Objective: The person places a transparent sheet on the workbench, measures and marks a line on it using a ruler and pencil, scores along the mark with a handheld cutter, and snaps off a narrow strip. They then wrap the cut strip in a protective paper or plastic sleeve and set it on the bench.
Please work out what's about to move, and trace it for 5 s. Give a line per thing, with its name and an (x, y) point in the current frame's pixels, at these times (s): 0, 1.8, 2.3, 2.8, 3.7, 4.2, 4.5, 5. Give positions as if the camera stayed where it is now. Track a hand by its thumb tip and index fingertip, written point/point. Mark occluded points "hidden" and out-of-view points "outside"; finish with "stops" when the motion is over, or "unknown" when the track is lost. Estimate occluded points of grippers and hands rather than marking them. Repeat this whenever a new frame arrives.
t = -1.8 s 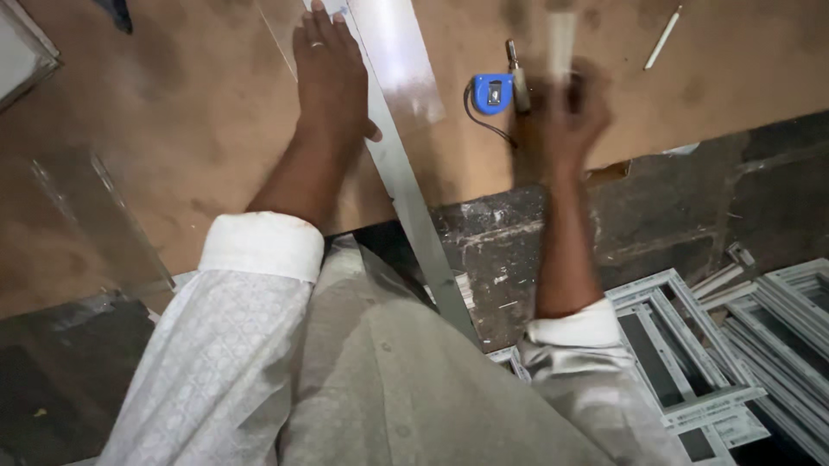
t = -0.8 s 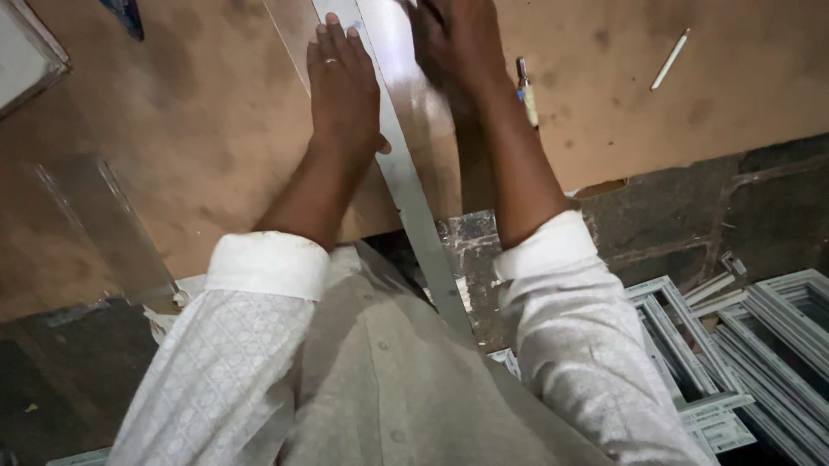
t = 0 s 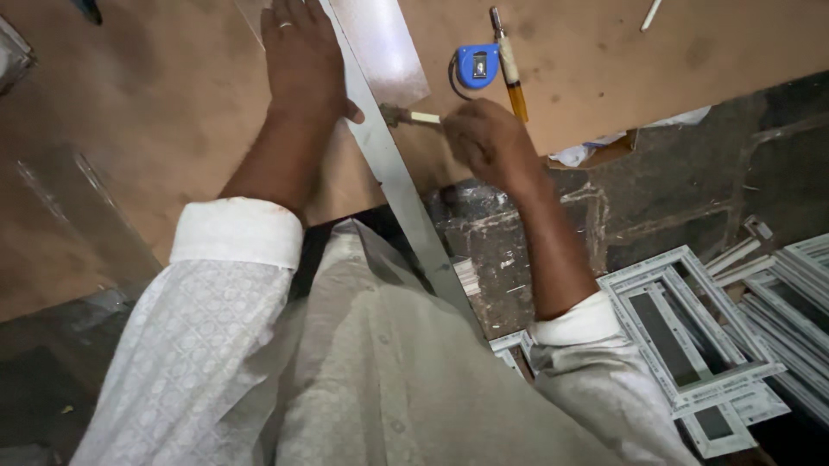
small white-handled oil brush: (421, 118) hidden (460, 87) (583, 54) (633, 4) stops
glass cutter with amber handle: (509, 65) (509, 65) (509, 65) (509, 65) (507, 52) (552, 122) (551, 161) (541, 149)

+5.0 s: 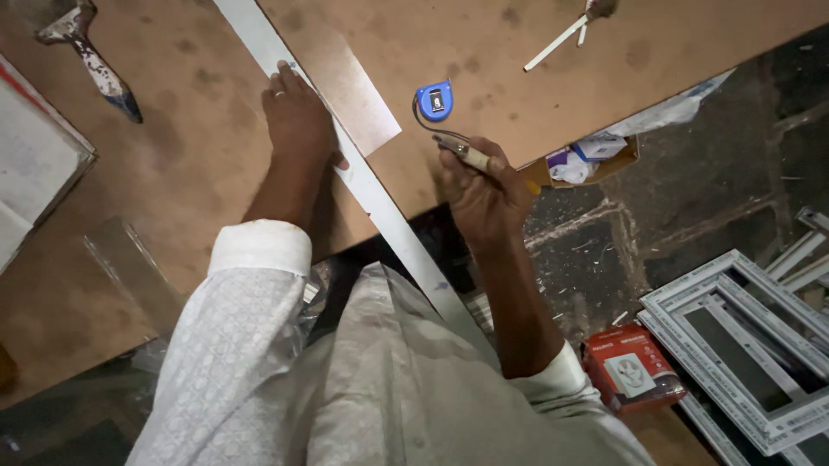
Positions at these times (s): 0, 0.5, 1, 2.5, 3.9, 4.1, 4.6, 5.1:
glass cutter with amber handle: (482, 162) (465, 158) (380, 79) (288, 14) (343, 114) (352, 133) (373, 168) (448, 210)
left hand: (336, 168)/(294, 77) (337, 166)/(294, 78) (344, 167)/(296, 74) (332, 116)/(307, 75) (348, 165)/(302, 74) (348, 168)/(302, 74) (345, 167)/(298, 76) (352, 165)/(300, 70)
right hand: (495, 160)/(476, 139) (449, 163)/(458, 147) (367, 67)/(356, 65) (273, 15)/(276, 23) (331, 112)/(332, 110) (339, 136)/(341, 131) (358, 166)/(360, 159) (454, 192)/(442, 182)

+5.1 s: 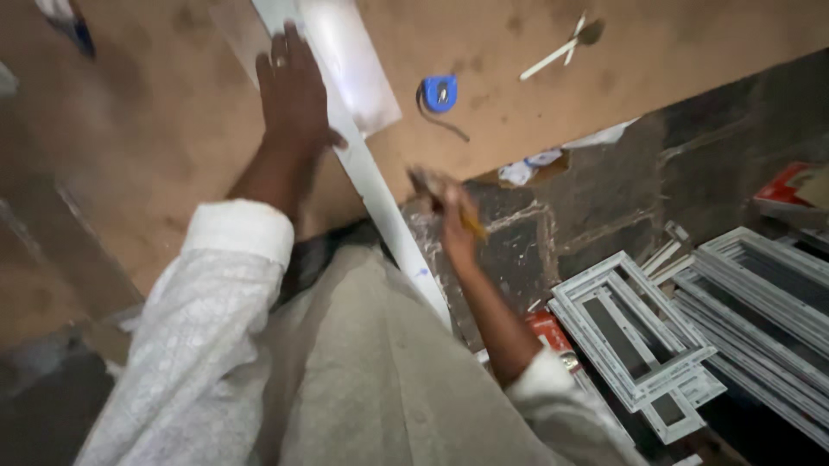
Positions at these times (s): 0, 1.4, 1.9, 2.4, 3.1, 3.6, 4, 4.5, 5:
glass cutter with amber handle: (447, 203) (490, 49) stops
long white straightedge: (338, 114) (342, 131) outside outside outside outside stops
transparent glass sheet: (330, 71) (330, 71) (330, 71) (330, 71) (330, 71) (316, 79) (311, 84) (324, 157) (330, 169)
left hand: (338, 145)/(297, 36) (322, 141)/(291, 102) (309, 257)/(281, 237) (290, 251)/(266, 239) (302, 264)/(285, 257) (404, 148)/(363, 104) (408, 160)/(370, 112) (340, 268)/(317, 248) (335, 255)/(336, 245)
right hand: (447, 186)/(432, 174) (428, 252)/(440, 238) (493, 173)/(511, 154) (619, 100)/(638, 97) (619, 25)/(649, 21) (537, 109)/(559, 87) (465, 219)/(467, 199) (401, 209)/(394, 214) (347, 230)/(347, 236)

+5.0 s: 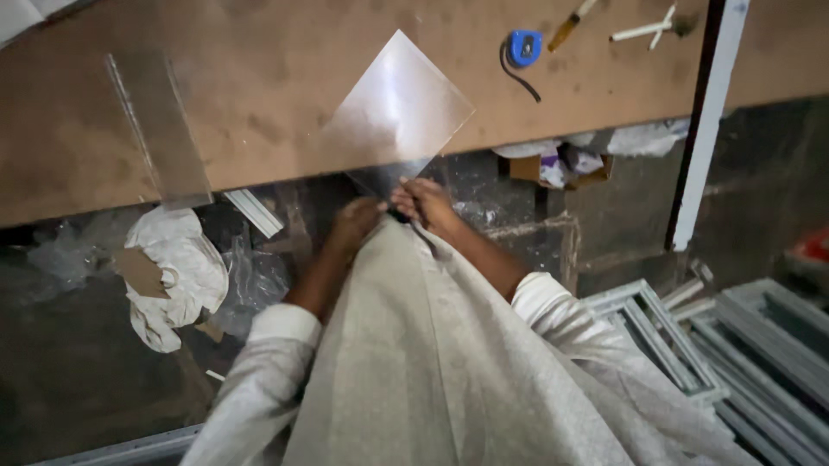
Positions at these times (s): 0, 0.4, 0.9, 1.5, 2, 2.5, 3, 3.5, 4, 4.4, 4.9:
glass cutter with amber handle: (576, 16) (576, 16) (576, 16) (576, 16) (576, 16) (585, 29) (536, 178) (503, 222) (475, 199) (463, 197) (462, 192)
transparent glass sheet: (392, 119) (390, 136) (393, 157) (403, 151) (389, 152) (389, 154) (402, 149) (407, 156) (400, 154) (395, 153) (389, 155)
left hand: (384, 200)/(384, 194) (360, 205)/(360, 203) (352, 207)/(350, 199) (358, 200)/(355, 196) (370, 205)/(376, 196) (379, 200)/(375, 192) (393, 196)/(389, 191) (399, 202)/(401, 201) (388, 199)/(391, 195) (385, 197)/(386, 191) (379, 200)/(381, 194)
right hand: (401, 176)/(399, 184) (435, 163)/(435, 164) (453, 184)/(457, 182) (474, 176)/(474, 177) (572, 37)/(569, 51) outside/(583, 12) (539, 196)/(527, 177) (495, 226)/(494, 225) (464, 207)/(462, 198) (452, 204)/(455, 197) (449, 205)/(449, 191)

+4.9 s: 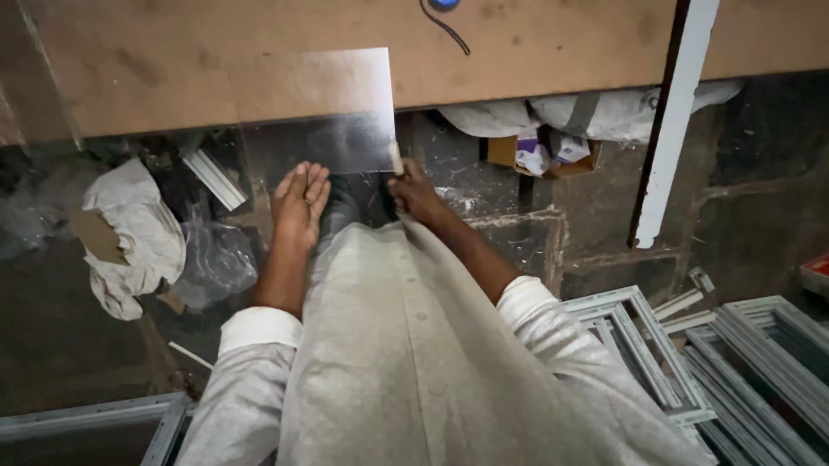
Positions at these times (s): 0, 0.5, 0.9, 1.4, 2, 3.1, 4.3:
glass cutter with amber handle: (396, 162) (394, 163) (395, 166) (397, 163) (391, 177) (364, 174) (371, 171)
right hand: (380, 176)/(383, 159) (379, 177)/(381, 162) (379, 181)/(382, 163) (383, 182)/(387, 160) (376, 185)/(379, 185) (353, 181)/(350, 173) (356, 186)/(357, 185)

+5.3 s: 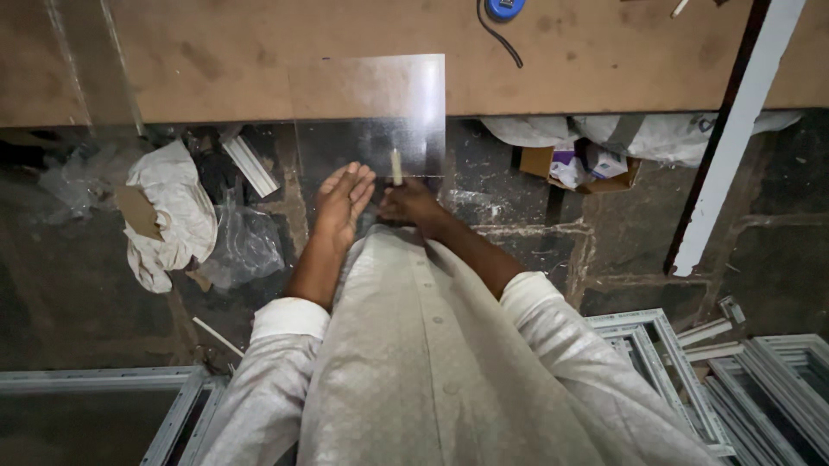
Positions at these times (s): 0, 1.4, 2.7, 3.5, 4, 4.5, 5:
glass cutter with amber handle: (396, 171) (407, 181) (370, 174) (377, 170) (385, 163) (385, 164) (359, 165)
transparent glass sheet: (370, 118) (387, 113) (375, 115) stops
left hand: (352, 166)/(357, 165) (333, 151)/(346, 146) (318, 164)/(328, 166) stops
right hand: (384, 185)/(383, 184) (396, 184)/(395, 187) (369, 194)/(369, 201) (368, 202)/(369, 201) (373, 195)/(373, 196) (372, 194)/(377, 199) (355, 199)/(359, 197)

